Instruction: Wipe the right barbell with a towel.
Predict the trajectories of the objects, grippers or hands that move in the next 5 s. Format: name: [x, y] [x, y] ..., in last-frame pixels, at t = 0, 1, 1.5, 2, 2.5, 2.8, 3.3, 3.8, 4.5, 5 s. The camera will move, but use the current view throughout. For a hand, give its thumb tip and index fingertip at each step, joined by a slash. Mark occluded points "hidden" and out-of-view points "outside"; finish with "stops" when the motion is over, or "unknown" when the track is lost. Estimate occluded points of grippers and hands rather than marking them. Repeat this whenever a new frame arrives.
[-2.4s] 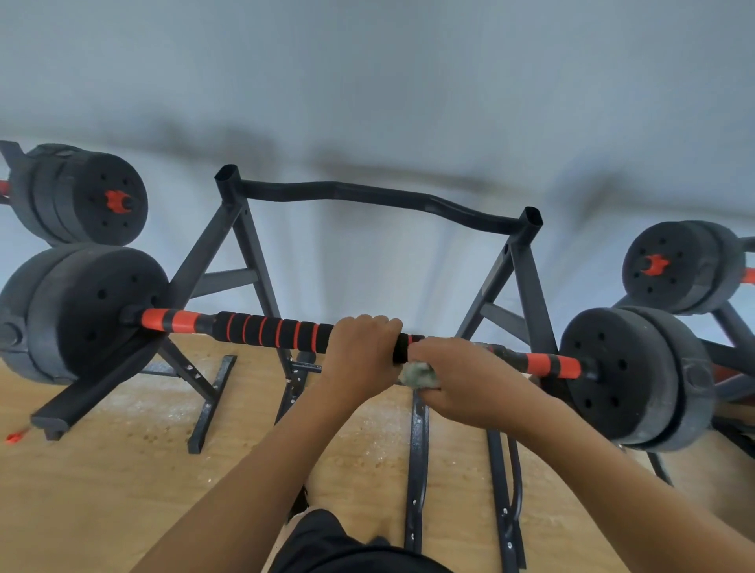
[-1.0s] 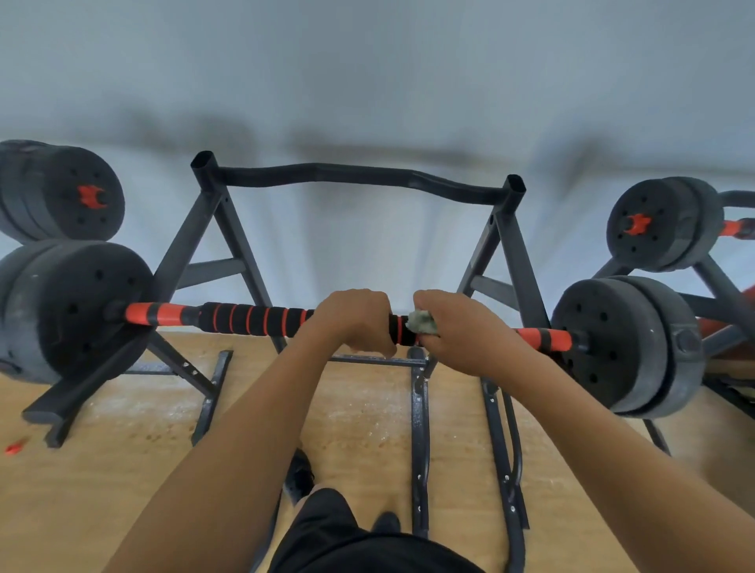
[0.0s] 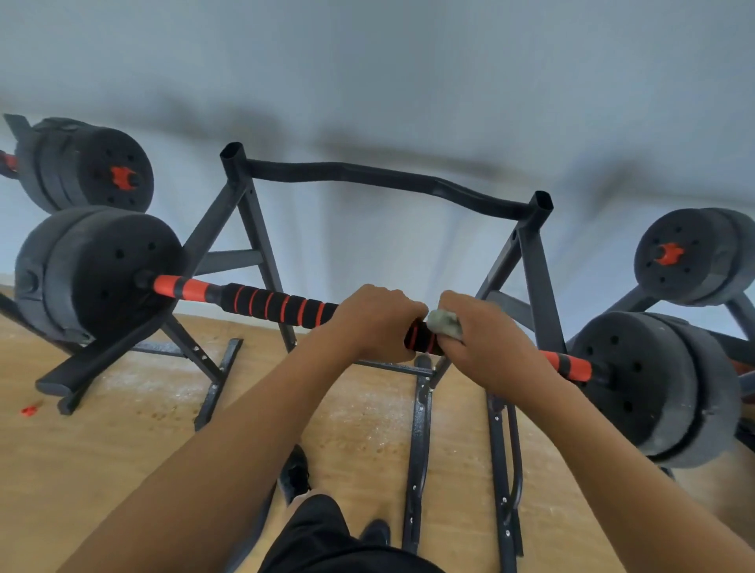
small pale green towel: [444, 323] [447, 290] [440, 328] [436, 286] [438, 305] [434, 267] [436, 288] [435, 274] stops
barbell with black and red foam grip: [360, 323] [364, 312] [365, 297] [365, 291] [367, 288] [366, 287] [367, 282] [371, 278] [368, 274] [368, 271]
left hand: [412, 341]/[405, 327] [415, 326]/[401, 323] [415, 324]/[410, 310] [404, 299]/[399, 297] [411, 318]/[398, 308] [409, 321]/[397, 308] [418, 309]/[409, 306] [410, 291]/[400, 285] [410, 292]/[401, 284] [406, 296]/[398, 292]
right hand: [437, 327]/[446, 330] [441, 294]/[446, 301] [436, 334]/[437, 332] [433, 286]/[441, 287] [433, 310]/[436, 304] [429, 267]/[436, 271] [430, 290]/[436, 287] [438, 277]/[433, 280] [437, 272]/[439, 269] [438, 279]/[435, 277]

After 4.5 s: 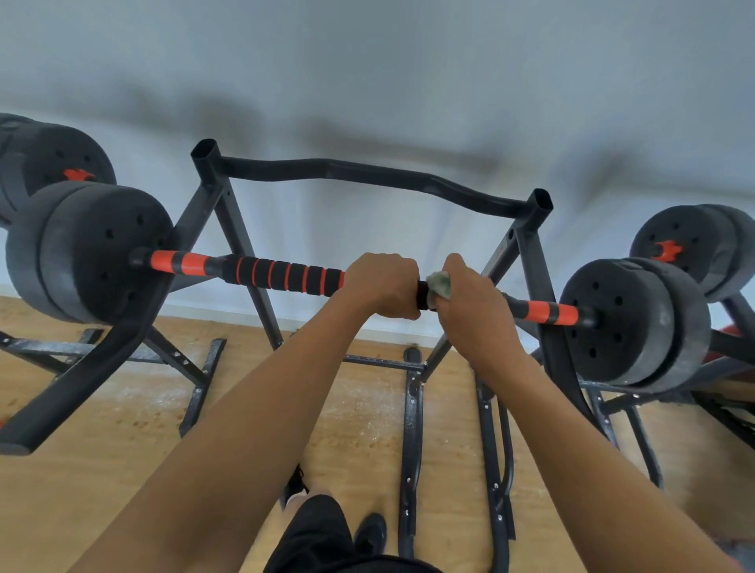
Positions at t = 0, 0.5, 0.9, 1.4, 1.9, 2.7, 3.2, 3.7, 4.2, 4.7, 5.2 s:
small pale green towel: [439, 285] [436, 286] [433, 255] [430, 289] [433, 267] [434, 289] [449, 247] [454, 272] [447, 261] [442, 268] [444, 287]
barbell with black and red foam grip: [363, 286] [363, 283] [364, 282] [367, 278] [365, 273] [370, 266] [370, 263] [371, 272] [370, 279] [365, 291] [365, 306]
left hand: [408, 303]/[398, 296] [405, 308]/[396, 305] [413, 299]/[408, 287] [406, 297]/[397, 290] [405, 293]/[395, 292] [407, 290]/[399, 283] [410, 283]/[405, 267] [408, 276]/[402, 273] [431, 306]/[405, 286] [410, 296]/[405, 296] [401, 313]/[398, 317]
right hand: [439, 285]/[441, 282] [440, 292]/[437, 290] [433, 256]/[434, 262] [446, 297]/[434, 285] [430, 272]/[434, 268] [441, 290]/[435, 285] [445, 249]/[449, 250] [453, 278]/[458, 275] [447, 273]/[443, 271] [446, 273]/[440, 278] [443, 294]/[442, 296]

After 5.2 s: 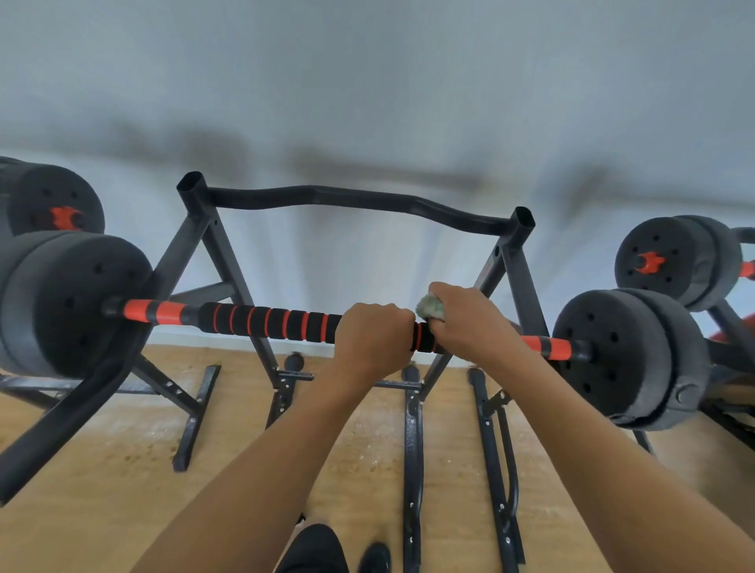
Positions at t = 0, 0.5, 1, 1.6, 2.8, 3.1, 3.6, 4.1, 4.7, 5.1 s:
small pale green towel: [431, 308] [443, 330] [440, 313] [497, 303] [458, 323] [439, 302] [459, 269] [449, 334] [454, 327] [443, 320]
barbell with black and red foam grip: [353, 331] [350, 346] [349, 353] [353, 341] [358, 319] [357, 316] [358, 315] stops
left hand: [390, 336]/[387, 340] [398, 350]/[390, 352] [389, 366]/[388, 364] [415, 357]/[403, 340] [415, 336]/[408, 323] [411, 333]/[403, 326] [415, 338]/[409, 322] [416, 343]/[404, 336] [419, 347]/[404, 336] [417, 341]/[405, 336]
right hand: [430, 316]/[429, 318] [437, 338]/[445, 339] [445, 321]/[446, 340] [489, 303]/[486, 307] [455, 328]/[459, 326] [449, 308]/[445, 306] [471, 279]/[458, 262] [474, 355]/[430, 308] [467, 358]/[432, 306] [447, 317]/[450, 315]

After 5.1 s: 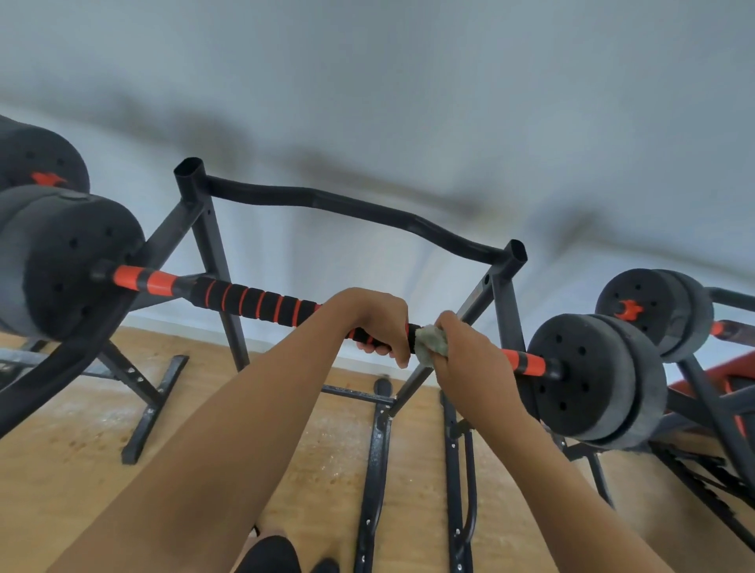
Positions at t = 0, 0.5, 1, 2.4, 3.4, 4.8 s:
small pale green towel: [429, 343] [424, 360] [420, 344] hidden [453, 354] [439, 339]
left hand: [400, 360]/[389, 353] [399, 359]/[389, 354] [395, 350]/[388, 346] [409, 332]/[401, 327] [409, 334]/[401, 326] [404, 344]/[397, 336]
right hand: [434, 340]/[437, 338] [431, 367]/[429, 350] [421, 344]/[428, 333] [440, 320]/[437, 313] [455, 361]/[437, 336] [454, 348]/[427, 322]

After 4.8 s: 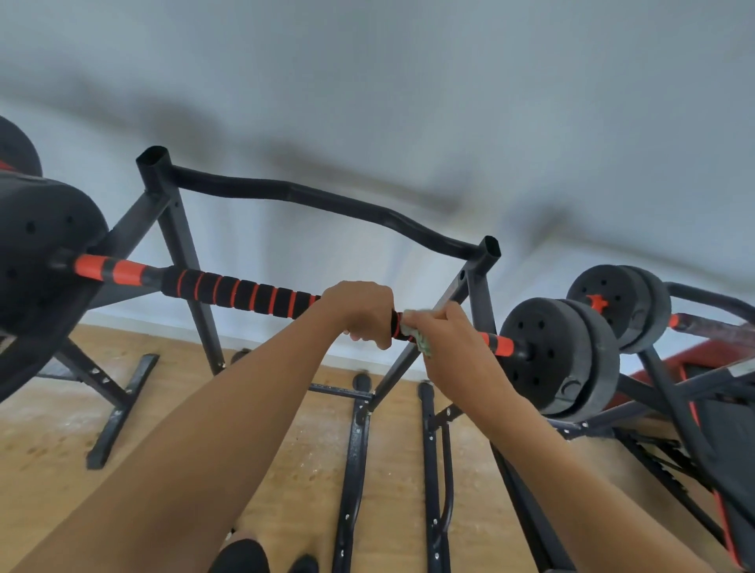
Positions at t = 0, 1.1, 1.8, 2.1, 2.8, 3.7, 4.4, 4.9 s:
small pale green towel: [415, 334] [442, 341] [429, 339] [419, 305] [422, 312] [406, 364] [424, 311] [421, 279]
barbell with black and red foam grip: [324, 310] [327, 306] [325, 310] [324, 311] [325, 315] [327, 298] [328, 292] [331, 291]
left hand: [381, 340]/[374, 332] [385, 337]/[377, 334] [384, 338]/[378, 329] [383, 327]/[375, 324] [384, 329]/[374, 327] [394, 330]/[388, 322] [411, 333]/[386, 320] [394, 297]/[387, 298]
right hand: [430, 342]/[403, 317] [433, 348]/[436, 325] [433, 345]/[430, 333] [423, 306]/[425, 304] [428, 318]/[430, 316] [419, 366]/[413, 358] [429, 317]/[429, 309] [436, 283]/[433, 278]

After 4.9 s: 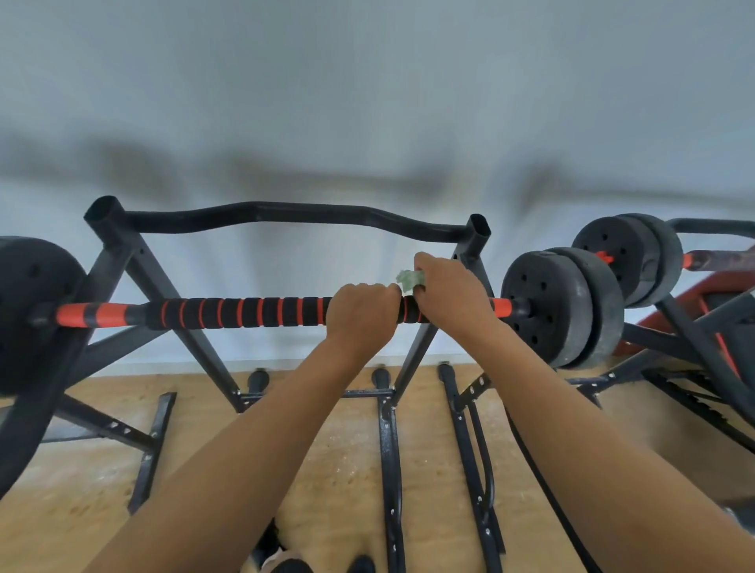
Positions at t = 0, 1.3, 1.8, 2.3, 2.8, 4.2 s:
small pale green towel: [409, 280] [417, 270] [433, 277] [440, 302] [423, 297] [422, 329]
barbell with black and red foam grip: [319, 311] [319, 297] [321, 299] [319, 314] [316, 324] [322, 359]
left hand: [387, 302]/[378, 306] [394, 300]/[386, 294] [395, 301]/[388, 294] [408, 333]/[392, 310] [382, 329]/[382, 334] [385, 359]/[379, 359]
right hand: [427, 281]/[422, 277] [434, 276]/[426, 273] [439, 279]/[437, 283] [439, 299]/[443, 305] [435, 298]/[431, 300] [443, 335]/[436, 333]

